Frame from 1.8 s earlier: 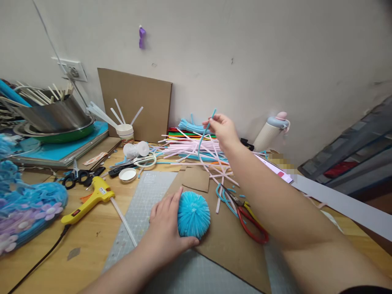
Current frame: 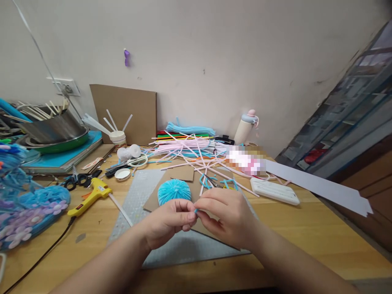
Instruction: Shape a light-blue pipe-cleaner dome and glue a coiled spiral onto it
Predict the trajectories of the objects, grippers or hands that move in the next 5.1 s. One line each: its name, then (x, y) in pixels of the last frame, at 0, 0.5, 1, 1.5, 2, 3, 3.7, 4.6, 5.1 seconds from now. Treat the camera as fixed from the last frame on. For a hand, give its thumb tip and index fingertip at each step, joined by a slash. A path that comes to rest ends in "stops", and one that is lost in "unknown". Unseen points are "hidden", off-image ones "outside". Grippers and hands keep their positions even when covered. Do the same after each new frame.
light-blue pipe cleaner: (197, 212) (193, 216) (193, 213) (192, 211) (194, 213) (191, 210) (223, 196) (190, 204) (197, 209)
left hand: (197, 217)/(195, 219) (195, 219)/(190, 218) (196, 216)/(193, 214) (194, 214)/(193, 208) (195, 211)/(194, 213) (191, 203)/(189, 208) (190, 209)/(193, 211) (193, 203)/(193, 204) (190, 202)/(188, 209)
right hand: (200, 212)/(194, 213) (195, 219)/(193, 224) (193, 212)/(194, 216) (193, 210)/(195, 215) (195, 211)/(195, 214) (190, 210)/(194, 215) (190, 207)/(195, 214) (190, 203)/(192, 214) (192, 210)/(193, 214)

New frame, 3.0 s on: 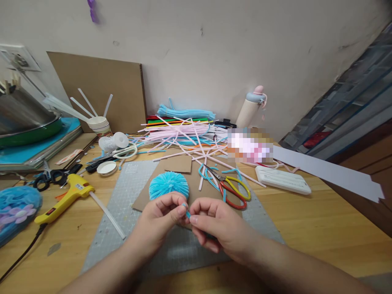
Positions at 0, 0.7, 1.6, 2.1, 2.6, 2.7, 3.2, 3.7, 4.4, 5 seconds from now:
light-blue pipe cleaner: (188, 215) (229, 195) (187, 206) (196, 212) (216, 182) (219, 182) (203, 188) (168, 193) (173, 177) (194, 215)
left hand: (188, 206)/(186, 212) (187, 213)/(191, 215) (190, 206)/(191, 205) (187, 205)/(184, 212) (193, 216)/(188, 226) (193, 217)/(188, 228) (191, 218)/(187, 230) (195, 221)/(188, 228) (188, 212)/(184, 222) (193, 217)/(195, 225)
right hand: (187, 217)/(192, 221) (186, 211)/(194, 219) (187, 206)/(190, 218) (189, 214)/(191, 219) (203, 212)/(201, 217) (203, 217)/(196, 221) (198, 218)/(192, 222) (191, 224)/(184, 222) (187, 213)/(190, 216) (194, 218)/(196, 221)

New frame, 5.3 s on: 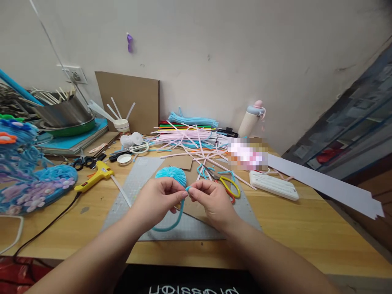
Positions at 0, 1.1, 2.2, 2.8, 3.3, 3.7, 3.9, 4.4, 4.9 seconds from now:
light-blue pipe cleaner: (179, 217) (190, 218) (200, 179) (214, 166) (213, 171) (211, 173) (210, 168) (209, 174) (206, 173)
left hand: (191, 193)/(186, 198) (201, 186)/(191, 189) (194, 174)/(188, 178) (200, 183)/(197, 189) (192, 182)/(189, 189) stops
right hand: (188, 190)/(189, 193) (194, 184)/(196, 188) (194, 187)/(185, 185) (200, 181)/(197, 190) (194, 183)/(195, 190) stops

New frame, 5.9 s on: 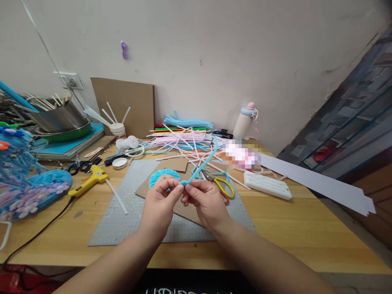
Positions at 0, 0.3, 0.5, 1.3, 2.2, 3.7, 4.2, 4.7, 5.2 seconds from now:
light-blue pipe cleaner: (199, 169) (194, 170) (197, 167) (182, 171) (165, 212) (190, 177) (207, 181) (204, 168) (181, 171)
left hand: (187, 185)/(183, 191) (185, 185)/(182, 190) (183, 185)/(181, 192) (176, 185)/(175, 188) (182, 193)/(177, 198) (178, 171)/(173, 172) (190, 178)/(186, 183) (194, 183)/(191, 189) (182, 189)/(181, 194)
right hand: (186, 186)/(185, 189) (187, 185)/(188, 183) (185, 187)/(187, 188) (178, 193)/(181, 197) (181, 193)/(184, 197) (183, 204)/(179, 214) (192, 182)/(189, 184) (194, 180)/(193, 185) (182, 188)/(184, 192)

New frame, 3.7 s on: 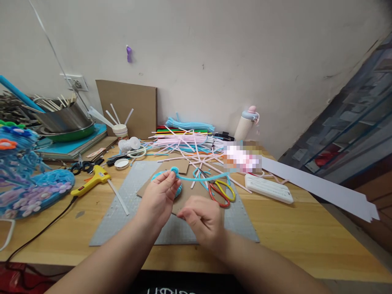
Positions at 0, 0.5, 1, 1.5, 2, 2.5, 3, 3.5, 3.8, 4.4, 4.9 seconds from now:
light-blue pipe cleaner: (192, 179) (208, 183) (205, 170) (183, 172) (179, 194) (173, 197) (187, 199) (185, 198) (177, 185) (192, 185) (190, 182)
left hand: (180, 172)/(175, 174) (192, 179)/(188, 184) (195, 185)/(192, 191) (184, 190)/(182, 195) (177, 188)/(184, 186) (175, 194)/(174, 200) (188, 191)/(184, 193) (185, 192)/(183, 193) (172, 177)/(170, 178) (183, 181)/(181, 183) (186, 181)/(184, 183)
right hand: (185, 205)/(180, 215) (193, 184)/(191, 185) (195, 182)/(195, 187) (184, 189)/(185, 193) (180, 193)/(182, 199) (180, 193)/(182, 197) (186, 186)/(186, 190) (185, 190)/(184, 195) (188, 181)/(183, 184) (188, 185)/(189, 185) (190, 182)/(191, 182)

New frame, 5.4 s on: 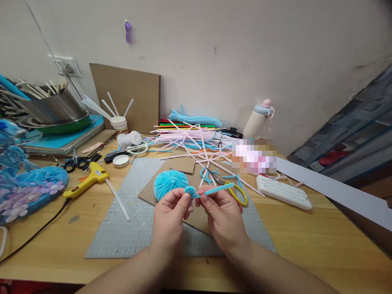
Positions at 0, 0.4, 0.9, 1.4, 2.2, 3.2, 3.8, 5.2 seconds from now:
light-blue pipe cleaner: (196, 194) (199, 195) (191, 200) (188, 212) (192, 194) (193, 197) (187, 209) (195, 199)
left hand: (192, 193)/(190, 196) (196, 195)/(194, 200) (185, 202)/(185, 207) (179, 210)/(182, 215) (196, 197)/(191, 204) (194, 201)/(190, 207) (180, 199)/(185, 206) (198, 200)/(191, 201)
right hand: (201, 196)/(201, 194) (203, 194)/(204, 195) (190, 202)/(194, 205) (186, 210)/(184, 214) (194, 200)/(196, 200) (191, 201)/(192, 205) (187, 209)/(188, 213) (195, 197)/(196, 203)

